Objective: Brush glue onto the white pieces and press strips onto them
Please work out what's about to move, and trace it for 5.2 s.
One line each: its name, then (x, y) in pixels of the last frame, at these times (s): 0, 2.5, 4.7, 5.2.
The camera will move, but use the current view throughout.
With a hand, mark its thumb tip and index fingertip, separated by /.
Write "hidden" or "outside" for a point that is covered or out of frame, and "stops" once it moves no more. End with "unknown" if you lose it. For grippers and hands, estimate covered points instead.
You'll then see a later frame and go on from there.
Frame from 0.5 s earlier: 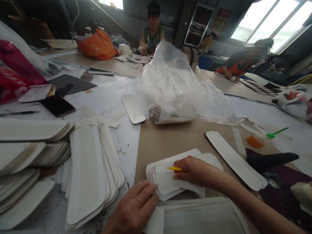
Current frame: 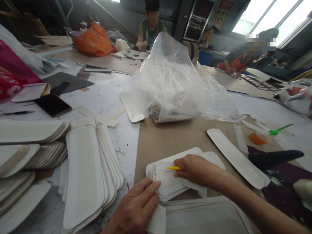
yellow-handled glue brush: (176, 168) (248, 160) outside (196, 184)
bunch of white strips: (157, 220) (160, 214) (124, 228) (150, 207)
white rounded piece: (178, 175) (190, 173) (189, 226) (189, 226)
thin white strip: (185, 181) (192, 175) outside hidden
left hand: (147, 203)/(158, 196) (143, 198)/(158, 198) (138, 221)/(132, 232) (145, 198)/(158, 191)
right hand: (176, 173)/(179, 173) (229, 156)/(230, 163) (288, 228)/(278, 229) (205, 171)/(193, 179)

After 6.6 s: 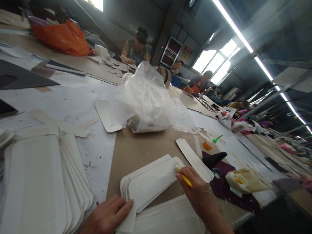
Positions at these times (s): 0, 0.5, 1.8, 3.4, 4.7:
yellow-handled glue brush: (183, 176) (170, 192) (183, 168) outside (175, 201)
bunch of white strips: (128, 220) hidden (127, 223) outside outside
thin white strip: hidden hidden hidden outside (157, 228)
right hand: (180, 175)/(180, 177) (169, 190)/(165, 188) (178, 164)/(181, 166) outside (169, 209)/(176, 215)

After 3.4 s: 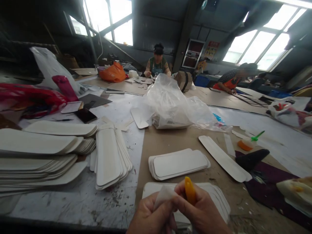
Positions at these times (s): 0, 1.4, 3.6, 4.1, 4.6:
yellow-handled glue brush: (190, 192) (187, 173) (195, 155) (207, 151) (209, 155)
bunch of white strips: (162, 200) (155, 202) hidden hidden (158, 183)
thin white strip: (167, 194) (172, 187) (175, 168) (177, 168) (178, 164)
left hand: (176, 196)/(173, 212) (148, 197)/(155, 185) unknown
right hand: (174, 194)/(178, 202) (181, 177)/(188, 183) (194, 157)/(197, 158) (204, 153)/(207, 156) (207, 153)/(205, 156)

